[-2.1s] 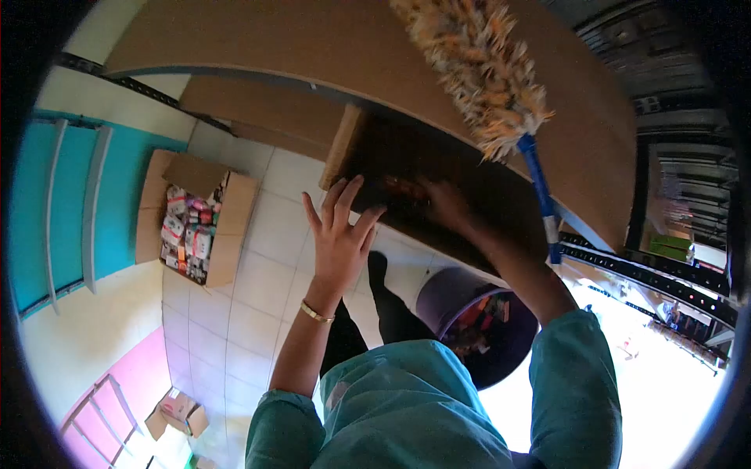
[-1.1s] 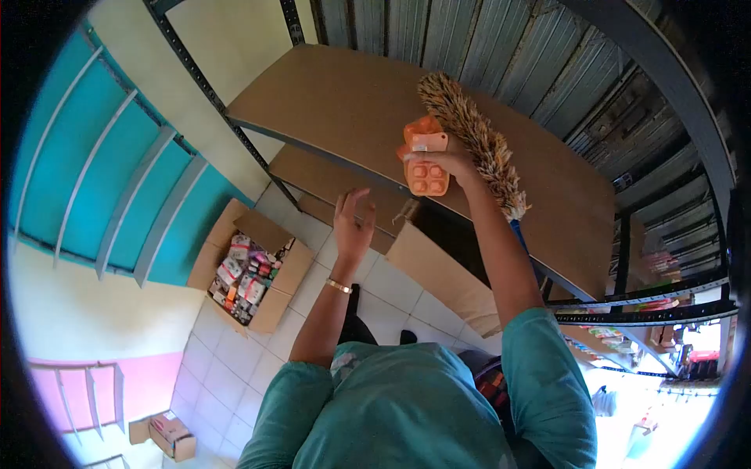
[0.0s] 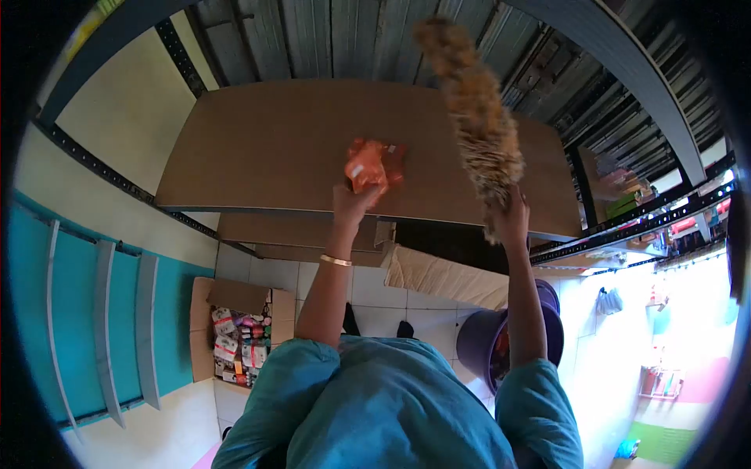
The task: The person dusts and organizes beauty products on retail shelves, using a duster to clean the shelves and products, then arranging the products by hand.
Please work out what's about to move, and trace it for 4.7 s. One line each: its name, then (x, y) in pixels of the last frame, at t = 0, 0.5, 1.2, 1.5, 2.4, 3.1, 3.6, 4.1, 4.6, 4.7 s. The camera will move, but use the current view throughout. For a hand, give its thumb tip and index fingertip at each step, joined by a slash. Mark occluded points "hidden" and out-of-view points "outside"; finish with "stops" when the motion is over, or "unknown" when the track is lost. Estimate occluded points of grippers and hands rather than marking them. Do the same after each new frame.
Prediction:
feather duster with blue handle: (481, 129) (341, 230) (260, 325) (250, 270) (234, 279) (276, 220) (320, 216) (477, 160) stops
orange blister pack: (366, 168) (277, 307) (194, 310) (168, 310) (140, 308) (172, 292) (212, 256) (221, 231) (201, 149) (113, 73)
left hand: (376, 183)/(366, 168) (243, 312)/(263, 270) (198, 359)/(204, 320) (176, 315)/(177, 291) (146, 316)/(155, 285) (161, 314)/(166, 290) (200, 280)/(202, 253) (209, 267)/(201, 228) (185, 210)/(163, 127) (142, 206)/(137, 127)
right hand: (494, 201)/(505, 180) (405, 317)/(401, 291) (367, 351)/(357, 330) (338, 348)/(330, 331) (332, 349)/(323, 320) (345, 337)/(333, 323) (390, 296)/(392, 280) (488, 197)/(498, 172) (178, 92)/(188, 72) unknown

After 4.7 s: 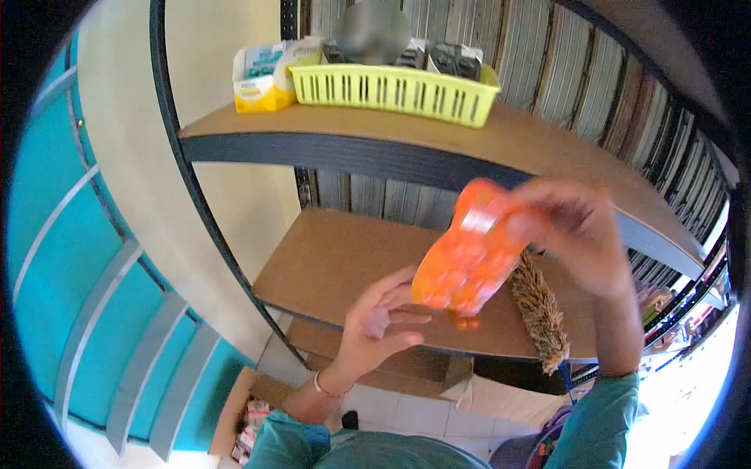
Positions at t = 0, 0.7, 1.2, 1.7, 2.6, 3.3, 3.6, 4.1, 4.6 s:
feather duster with blue handle: (540, 314) (540, 314) (540, 314) (540, 314) (540, 314) (534, 297) (530, 302) (459, 287) (471, 302)
orange blister pack: (472, 250) (454, 64) stops
orange blister pack: (463, 298) (463, 298) (463, 298) (463, 298) (459, 289) (422, 299) (409, 282) (396, 287) (393, 293)
left hand: (421, 327)/(409, 268) (284, 268)/(284, 264) (303, 272)/(301, 270) (305, 279)/(307, 277) (426, 306)/(428, 297) (424, 289)/(442, 282) (397, 263)/(427, 261) (377, 278)/(402, 269) (375, 272)/(389, 273)
right hand: (519, 219)/(506, 207) (457, 41)/(459, 44) (462, 49)/(462, 45) (503, 41)/(504, 25) (481, 287)/(480, 285) (533, 330)/(544, 305) (534, 336)/(544, 316) (459, 347)/(465, 337) (469, 355)/(473, 346)

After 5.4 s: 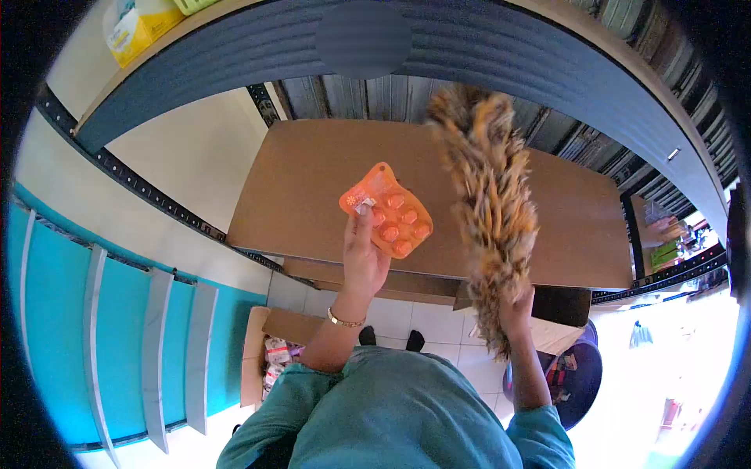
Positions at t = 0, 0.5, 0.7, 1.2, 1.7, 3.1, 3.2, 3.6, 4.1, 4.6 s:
feather duster with blue handle: (495, 223) (496, 209) (537, 220) (544, 229) stops
orange blister pack: (387, 211) (391, 219) (386, 229) (432, 295) hidden outside stops
orange blister pack: (475, 228) (475, 228) (475, 228) (475, 228) (475, 228) (475, 228) (475, 228) (475, 228) (451, 248) (415, 229)
left hand: (362, 208)/(377, 192) (367, 213)/(380, 200) (359, 217)/(373, 208) (441, 311)/(437, 272) (302, 287)/(294, 265) unknown
right hand: (488, 289)/(490, 275) (503, 276)/(517, 251) (538, 249)/(554, 230) (479, 321)/(470, 291) unknown

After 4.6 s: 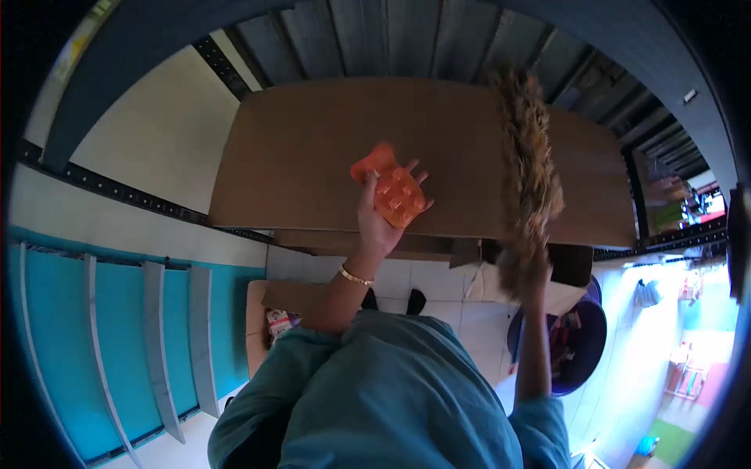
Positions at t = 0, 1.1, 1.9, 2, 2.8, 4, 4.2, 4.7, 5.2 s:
feather duster with blue handle: (530, 188) (409, 204) (495, 158) stops
orange blister pack: (391, 188) (342, 193) (436, 263) (427, 271) hidden hidden hidden hidden hidden
left hand: (368, 172)/(401, 157) (365, 196)/(384, 183) (407, 310)/(400, 262) (390, 327)/(388, 265) (204, 256)/(210, 242) (352, 241)/(360, 214) (448, 291)/(457, 280) (506, 301)/(512, 295) (505, 312)/(509, 307)
right hand: (517, 256)/(520, 235) (454, 299)/(463, 264) (455, 317)/(448, 260) (433, 344)/(425, 294) unknown

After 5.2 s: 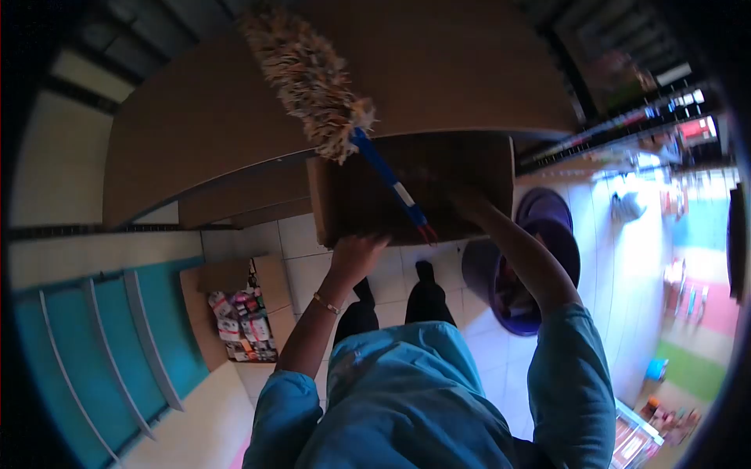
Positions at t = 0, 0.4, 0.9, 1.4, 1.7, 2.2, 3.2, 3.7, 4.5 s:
feather duster with blue handle: (319, 94) (319, 94) (319, 94) (319, 94) (319, 94) (307, 76) (223, 253) (205, 283) (146, 332)
orange and green blister pack: hidden hidden hidden (498, 195) (478, 310) (357, 375) (364, 376) (314, 409) hidden
left hand: (380, 246)/(387, 239) (378, 245)/(381, 234) (378, 233)/(350, 220) (375, 250)/(350, 235) (454, 344)/(453, 285) (354, 397)/(349, 353) (331, 428)/(327, 386) (318, 415)/(290, 389) (159, 373)/(160, 339)
right hand: (446, 201)/(444, 194) (412, 192)/(409, 190) (406, 184)/(403, 185) (485, 196)/(497, 168) (467, 298)/(463, 256) (362, 165)/(361, 123) (391, 346)/(386, 323) (379, 328)/(401, 326) (243, 352)/(205, 342)

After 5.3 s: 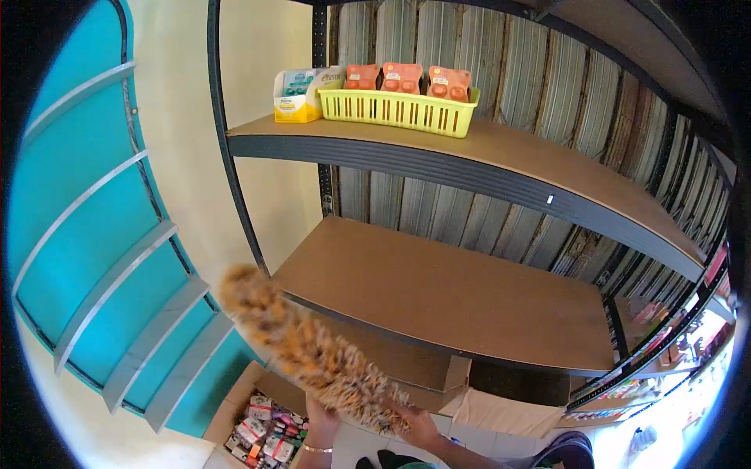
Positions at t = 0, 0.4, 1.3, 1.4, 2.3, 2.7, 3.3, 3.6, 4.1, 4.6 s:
feather duster with blue handle: (319, 358) (344, 334) (414, 292) stops
orange and green blister pack: hidden (320, 368) (397, 333) (406, 326) (353, 68) (354, 79) stops
left hand: (302, 384)/(325, 375) (312, 363)/(327, 353) (388, 336)/(381, 325) (392, 339)/(385, 320) (296, 308)/(302, 303) (301, 307)/(304, 304) (303, 306)/(308, 303) (306, 308)/(310, 305) (328, 321)/(331, 322) (325, 326)/(328, 326)
right hand: (397, 426)/(387, 402) (406, 405)/(404, 378) (441, 315)/(437, 300) (429, 319)/(426, 307) (360, 55)/(365, 48) (358, 74)/(362, 67) (360, 70)/(361, 59) (363, 50)/(366, 35) (405, 91)/(400, 57) (393, 102)/(385, 63)

